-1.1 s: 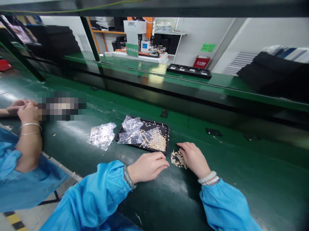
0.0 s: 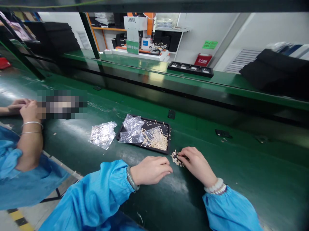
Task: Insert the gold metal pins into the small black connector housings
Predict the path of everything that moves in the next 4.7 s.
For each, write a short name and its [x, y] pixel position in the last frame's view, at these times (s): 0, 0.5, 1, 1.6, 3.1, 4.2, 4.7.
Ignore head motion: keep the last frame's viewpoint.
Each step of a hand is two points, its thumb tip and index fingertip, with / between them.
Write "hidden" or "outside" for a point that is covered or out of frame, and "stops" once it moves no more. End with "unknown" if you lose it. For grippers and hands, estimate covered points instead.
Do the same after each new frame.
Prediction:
gold metal pin: hidden hidden [172, 160] [174, 165] [171, 169] [166, 152] [162, 149]
left hand: [169, 173]/[171, 172] [172, 168]/[176, 164] [173, 159]/[171, 163] [174, 163]/[171, 168] [171, 170]/[171, 167] [165, 153]/[165, 155] [159, 152]/[164, 151]
right hand: [180, 156]/[179, 156] [186, 163]/[181, 162] [187, 163]/[181, 160] [175, 167]/[174, 170] [173, 169]/[173, 175] [168, 157]/[167, 154] [165, 153]/[162, 151]

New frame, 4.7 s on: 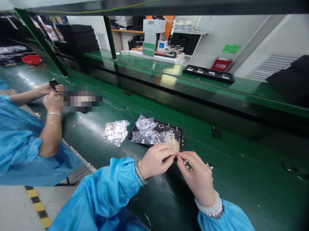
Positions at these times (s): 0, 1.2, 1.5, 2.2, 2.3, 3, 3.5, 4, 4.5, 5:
gold metal pin: [177, 154] [173, 149] [174, 150] [178, 144] [179, 145] [173, 151] [173, 151] [179, 145] [176, 155] hidden
left hand: [174, 156]/[179, 156] [170, 149]/[173, 149] [170, 150]/[174, 150] [170, 147]/[171, 148] [170, 147]/[171, 149] [170, 150]/[174, 150] [170, 151]/[173, 153] [168, 148]/[170, 148] [173, 155]/[176, 158] [173, 157]/[177, 151]
right hand: [180, 158]/[176, 156] [176, 151]/[173, 150] [177, 150]/[176, 151] [182, 147]/[179, 144] [181, 148]/[179, 145] [176, 153]/[173, 151] [178, 153]/[175, 153] [181, 148]/[179, 145] [177, 156]/[176, 158] [187, 151]/[185, 149]

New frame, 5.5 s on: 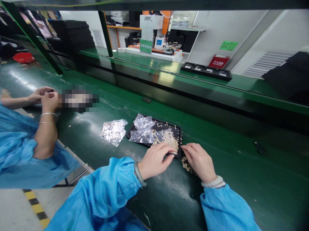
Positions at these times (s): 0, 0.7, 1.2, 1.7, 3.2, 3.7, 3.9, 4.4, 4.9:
gold metal pin: hidden hidden hidden [197, 164] [175, 154] [179, 145] [177, 142] [171, 148] [172, 149]
left hand: [172, 156]/[176, 153] [172, 156]/[176, 153] [175, 161]/[178, 159] [176, 165]/[180, 163] [172, 154]/[175, 156] [170, 146]/[170, 149] [169, 144]/[167, 147] [170, 148]/[172, 149] [171, 150]/[173, 152]
right hand: [184, 150]/[181, 148] [189, 162]/[187, 161] [199, 164]/[196, 162] [200, 165]/[199, 165] [178, 157]/[175, 156] [181, 146]/[179, 148] [181, 144]/[178, 142] [174, 150]/[172, 148] [175, 151]/[173, 152]

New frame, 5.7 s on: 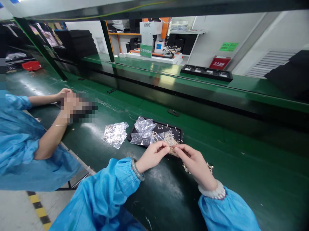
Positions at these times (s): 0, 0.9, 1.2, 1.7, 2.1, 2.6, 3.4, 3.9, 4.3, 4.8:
small black connector housing: [174, 113] [181, 113] [183, 110] [195, 161] [212, 177] [189, 169] [191, 171] [195, 171] stops
gold metal pin: [172, 148] hidden hidden hidden hidden [191, 181] [186, 181] [188, 180] [191, 180] [195, 182]
left hand: [170, 148]/[170, 152] [180, 116]/[179, 113] [180, 110]/[180, 109] [184, 152]/[193, 155] [196, 166]/[190, 159] [190, 165]/[191, 161] [190, 167]/[190, 163] [193, 166]/[191, 164] [193, 164]/[189, 164] [191, 165]/[188, 163]
right hand: [175, 148]/[173, 150] [193, 191]/[193, 197] [201, 193]/[200, 197] [243, 190]/[230, 187] [249, 204]/[225, 192] [197, 182]/[192, 189] [190, 181]/[186, 188] [190, 182]/[188, 189] [195, 180]/[189, 186] [198, 186]/[194, 187]

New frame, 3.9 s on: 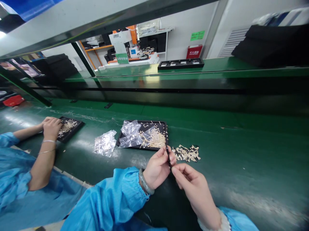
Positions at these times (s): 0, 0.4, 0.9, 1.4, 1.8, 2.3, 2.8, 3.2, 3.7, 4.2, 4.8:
small black connector housing: [168, 157] [168, 156] [168, 156] [168, 160] [166, 153] [172, 160] [177, 159] [173, 158] stops
left hand: [171, 153]/[170, 152] [170, 151]/[169, 153] [169, 153]/[169, 151] [168, 160]/[168, 158] [170, 150]/[170, 149] [178, 159]/[178, 159] [178, 159]/[181, 160] [176, 159]/[179, 162] [174, 160]/[178, 163] [172, 159]/[177, 162] [174, 160]/[175, 164]
right hand: [172, 168]/[174, 175] [176, 166]/[175, 173] [179, 170]/[177, 172] [180, 174]/[176, 172] [187, 172]/[179, 165] [183, 173]/[175, 170] [187, 167]/[185, 167] [184, 165]/[182, 168] [181, 167]/[184, 172] [181, 166]/[183, 173] [184, 163]/[182, 168]

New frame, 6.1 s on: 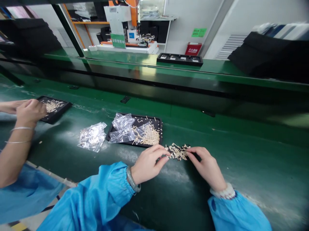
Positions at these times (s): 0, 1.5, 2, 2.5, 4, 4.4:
gold metal pin: hidden hidden hidden [169, 157] [165, 154] [155, 143]
left hand: [167, 158]/[171, 156] [168, 159]/[172, 158] [171, 163]/[177, 162] [169, 158]/[170, 163] [163, 155]/[166, 156] [152, 145]/[157, 146]
right hand: [187, 153]/[185, 152] [188, 153]/[186, 154] [173, 165]/[173, 172] [183, 157]/[180, 155] [170, 160]/[166, 157] [158, 146]/[156, 146]

